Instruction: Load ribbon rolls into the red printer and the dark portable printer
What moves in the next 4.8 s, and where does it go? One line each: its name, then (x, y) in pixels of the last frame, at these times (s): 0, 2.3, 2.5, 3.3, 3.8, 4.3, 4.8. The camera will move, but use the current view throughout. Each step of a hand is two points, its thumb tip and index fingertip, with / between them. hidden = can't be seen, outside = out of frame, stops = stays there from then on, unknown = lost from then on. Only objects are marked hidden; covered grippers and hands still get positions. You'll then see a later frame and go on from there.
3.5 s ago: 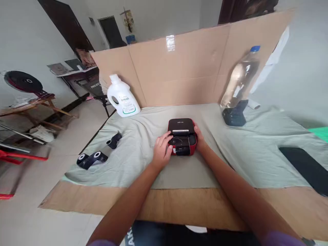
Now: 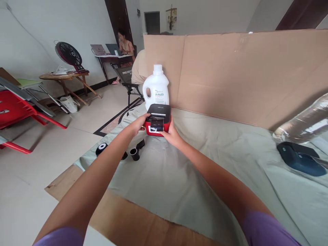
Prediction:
dark portable printer: (300, 159) hidden hidden (226, 167) (225, 169) (224, 170) (222, 170)
left hand: (150, 114)/(151, 120) (203, 187)/(203, 170) (202, 187)/(203, 171) (211, 156)/(212, 151) (211, 158)/(213, 150) (212, 161)/(211, 152) (209, 160)/(209, 152)

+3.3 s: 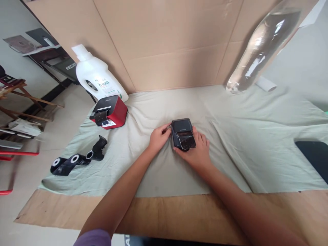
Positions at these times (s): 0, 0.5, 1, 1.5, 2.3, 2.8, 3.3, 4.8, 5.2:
dark portable printer: (182, 134) (181, 135) (179, 137) (177, 137) (177, 136) (178, 137) (185, 137) (174, 138) (175, 139)
left hand: (170, 129)/(172, 123) (169, 131)/(173, 123) (169, 133)/(171, 124) (167, 133)/(170, 125) (169, 133)/(169, 127) (168, 132)/(169, 125) (170, 120)/(169, 126) (120, 148)/(112, 147) (102, 154)/(99, 158)
right hand: (176, 146)/(191, 126) (177, 145)/(188, 128) (183, 147)/(188, 129) (182, 149)/(188, 130) (181, 149)/(188, 128) (178, 148)/(189, 129) (181, 148)/(188, 129) (177, 146)/(192, 126) (177, 146)/(191, 126)

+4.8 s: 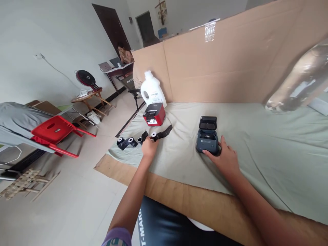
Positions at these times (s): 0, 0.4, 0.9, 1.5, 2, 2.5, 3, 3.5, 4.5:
dark portable printer: (208, 138) (207, 139) (207, 139) (207, 140) (208, 140) (207, 141) (208, 142) (206, 143) (281, 122)
black ribbon roll with thin core: (141, 140) (142, 141) (193, 121) (206, 136) hidden hidden hidden hidden hidden
left hand: (158, 141)/(152, 140) (146, 143)/(143, 146) (193, 122)/(193, 119) (208, 132)/(209, 132) (208, 151)/(210, 142) (205, 153)/(209, 146) (199, 144)/(201, 140) (206, 157)/(207, 138) (282, 137)/(284, 120)
right hand: (205, 150)/(222, 136) (205, 150)/(221, 137) (204, 151)/(218, 137) (204, 151)/(216, 139) (216, 147)/(215, 139) (212, 127)/(211, 127) (213, 138)/(212, 128) (219, 137)/(215, 133) (298, 120)/(292, 117)

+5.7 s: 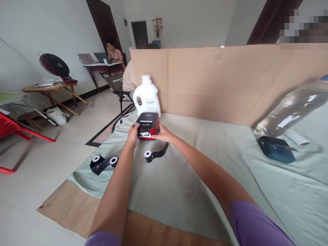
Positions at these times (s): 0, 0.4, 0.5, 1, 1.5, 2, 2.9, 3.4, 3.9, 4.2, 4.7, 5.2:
red and black printer: (148, 126) (164, 117) (174, 116) (216, 157) (212, 156) stops
left hand: (140, 124)/(139, 123) (155, 119)/(155, 111) (166, 122)/(165, 111) (208, 167)/(203, 146) (206, 168)/(199, 146) (206, 170)/(200, 150) (202, 169)/(196, 151) (205, 173)/(200, 157) (204, 172)/(201, 158) (204, 172)/(201, 159) (203, 172)/(201, 159) (205, 171)/(203, 154)

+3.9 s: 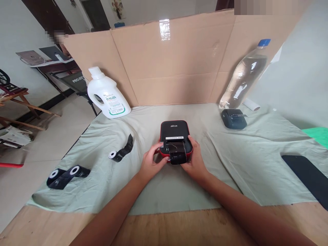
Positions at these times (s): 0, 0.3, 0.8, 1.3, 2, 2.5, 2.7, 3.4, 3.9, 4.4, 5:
black ribbon roll with long tail: (115, 156) (115, 156) (115, 156) (115, 156) (115, 156) (115, 156) (115, 156) (115, 156) (114, 156) (152, 132) (181, 124)
black ribbon roll with white core: hidden hidden hidden hidden hidden (175, 136) (172, 134) (93, 160) (99, 162) stops
left hand: (167, 156)/(163, 144) (167, 156)/(163, 145) (167, 156)/(164, 145) (167, 155)/(162, 140) (170, 134)/(172, 125) (173, 141)/(177, 140) (170, 137)/(171, 132) (102, 157)/(91, 162) (116, 160)/(108, 154) (150, 137)/(153, 120) (184, 128)/(182, 115)

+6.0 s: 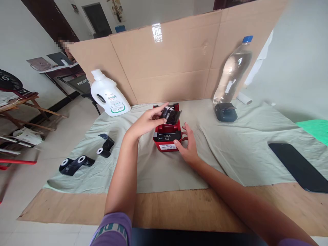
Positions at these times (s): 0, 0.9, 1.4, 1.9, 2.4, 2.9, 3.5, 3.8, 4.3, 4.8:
red and black printer: (168, 133) (168, 133) (168, 133) (168, 132) (168, 132) (168, 132) (168, 132) (168, 133) (145, 124) (115, 116)
black ribbon roll with long tail: (169, 114) (169, 126) hidden hidden hidden hidden hidden hidden hidden hidden
left hand: (165, 120)/(168, 103) (165, 129)/(170, 124) (173, 148)/(177, 134) (167, 146)/(175, 142) (154, 139)/(158, 132) (154, 139)/(157, 133) (155, 136)/(164, 131) (163, 145)/(163, 136) (142, 136)/(144, 128) (105, 122)/(109, 119)
right hand: (174, 141)/(185, 123) (151, 178)/(149, 151) (185, 118)/(185, 113) (180, 124)/(179, 123) (179, 128)/(178, 115) (180, 124)/(181, 113) (178, 126)/(178, 114) (181, 133)/(179, 123) (146, 134)/(153, 117) (116, 124)/(125, 109)

